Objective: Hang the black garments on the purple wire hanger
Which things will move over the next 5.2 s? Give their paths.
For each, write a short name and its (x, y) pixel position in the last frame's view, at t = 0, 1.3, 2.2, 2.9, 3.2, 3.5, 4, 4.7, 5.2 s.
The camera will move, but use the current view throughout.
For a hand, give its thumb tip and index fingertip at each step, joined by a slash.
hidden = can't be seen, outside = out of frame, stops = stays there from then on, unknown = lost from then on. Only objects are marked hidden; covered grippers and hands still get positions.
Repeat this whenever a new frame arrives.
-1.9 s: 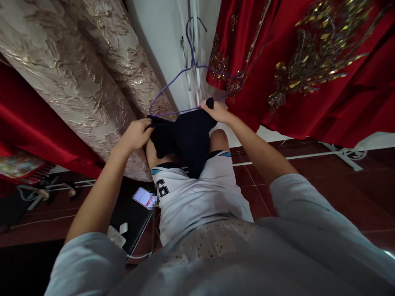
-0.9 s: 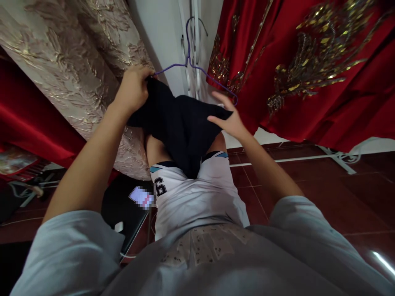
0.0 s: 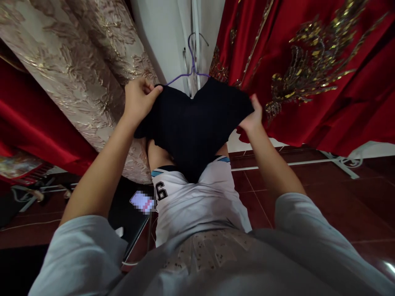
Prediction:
black garment: (193, 125) (184, 124) (192, 127) (186, 121) (194, 128) (199, 118) (210, 136) (199, 146) (192, 136)
purple wire hanger: (193, 81) (205, 85) (198, 88) (198, 88) (198, 88) (198, 88) (198, 88) (198, 88) (211, 81)
left hand: (163, 86)/(155, 92) (138, 101)/(162, 116) (165, 142)/(155, 136) (203, 148)/(204, 150) (203, 120)/(202, 110) (185, 78)/(184, 81) (176, 134)/(174, 138) (188, 151)/(184, 152) (167, 102)/(171, 103)
right hand: (254, 85)/(239, 95) (218, 112)/(233, 91) (199, 143)/(202, 153) (207, 76)/(205, 95) (202, 84)/(200, 102) (195, 113)/(197, 126) (208, 132)/(208, 134) (206, 117)/(200, 109) (209, 116)/(210, 119)

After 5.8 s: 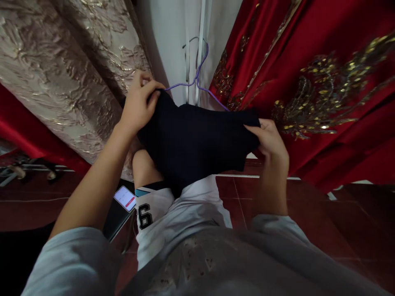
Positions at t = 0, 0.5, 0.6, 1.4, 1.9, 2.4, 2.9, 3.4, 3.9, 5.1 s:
black garment: (188, 141) (187, 138) (190, 137) (182, 156) (164, 156) (186, 135) (188, 128) (187, 130) (187, 129) (193, 124)
purple wire hanger: (196, 89) (171, 77) (176, 75) (159, 103) (151, 124) (180, 84) (180, 93) stops
left hand: (167, 95)/(162, 88) (161, 91)/(160, 98) (163, 94)/(166, 100) (182, 138)/(188, 123) (137, 129)/(140, 120) (182, 150)/(187, 135) (183, 155)/(181, 150) (181, 158)/(180, 150) (188, 170)/(184, 169) unknown
right hand: (241, 123)/(241, 125) (239, 119)/(228, 122) (263, 115)/(238, 122) (195, 217)/(181, 188) (215, 133)/(216, 146) (260, 104)/(250, 119) (194, 162)/(195, 167) (182, 165)/(183, 169) (185, 165)/(186, 171) (181, 149)/(181, 156)

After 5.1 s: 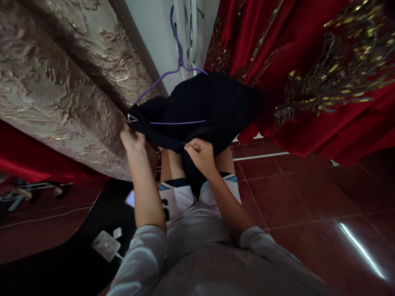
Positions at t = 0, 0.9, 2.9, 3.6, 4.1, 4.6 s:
black garment: (197, 115) (195, 145) (200, 105) (169, 182) (182, 128) (187, 130)
purple wire hanger: (182, 79) (182, 79) (173, 50) (141, 134) (208, 69) (199, 71)
right hand: (189, 145)/(190, 152) (193, 116)/(186, 117) (332, 26)/(261, 41) (186, 136)/(182, 102) (231, 115)/(250, 85) (239, 111)/(247, 70)

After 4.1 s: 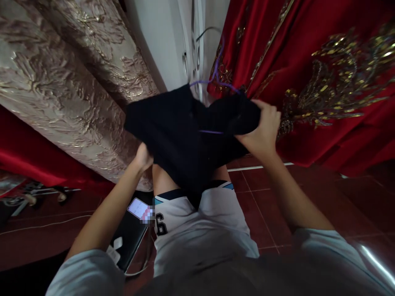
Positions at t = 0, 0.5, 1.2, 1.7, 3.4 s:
black garment: (188, 138) (193, 140) (197, 140) (195, 132) (214, 137)
purple wire hanger: (213, 89) (205, 90) stops
left hand: (155, 128)/(166, 137) (166, 145)/(161, 136) (177, 167)/(169, 157) (190, 169)/(185, 158) (193, 148)/(194, 148)
right hand: (233, 127)/(250, 102) (241, 124)/(247, 90) (205, 151)/(205, 162) (200, 165)/(205, 173) (207, 158)/(207, 150)

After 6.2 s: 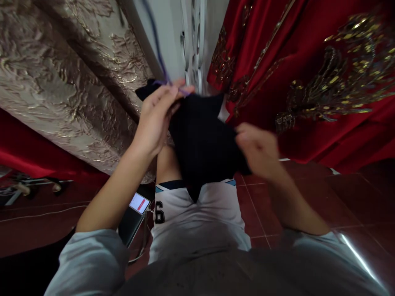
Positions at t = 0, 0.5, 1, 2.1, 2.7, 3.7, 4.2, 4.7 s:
black garment: (202, 141) (157, 178) (179, 158) (197, 120) (195, 123) (195, 124) (203, 149) (199, 163)
purple wire hanger: (173, 87) (144, 145) (151, 121) (188, 85) stops
left hand: (178, 90)/(188, 86) (154, 150)/(157, 159) unknown
right hand: (235, 135)/(240, 147) (202, 157)/(198, 140) (213, 111)/(212, 117) (200, 153)/(203, 166) (196, 159)/(194, 167) (192, 144)/(188, 152) (187, 160)/(191, 147) (191, 141)/(186, 139)

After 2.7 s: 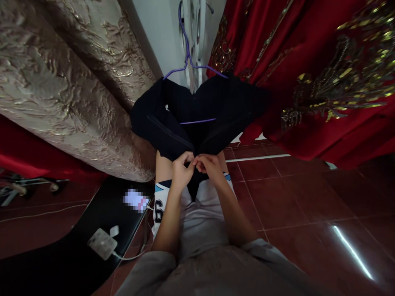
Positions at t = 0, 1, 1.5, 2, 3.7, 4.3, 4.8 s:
black garment: (196, 119) (197, 119) (205, 146) (201, 161) (202, 121) (169, 181) (187, 137)
purple wire hanger: (190, 78) (190, 78) (190, 78) (190, 78) (190, 71) (155, 127) (214, 86)
left hand: (196, 160)/(194, 159) (129, 86)/(133, 87) (180, 141)/(183, 143) (186, 154)/(185, 158) (159, 87)/(152, 88) (181, 105)/(181, 117) (151, 115)/(165, 118)
right hand: (197, 156)/(195, 164) (193, 141)/(189, 149) (188, 157)/(192, 144) (193, 138)/(187, 135) (309, 58)/(255, 95) (194, 139)/(193, 111) (236, 118)/(247, 97)

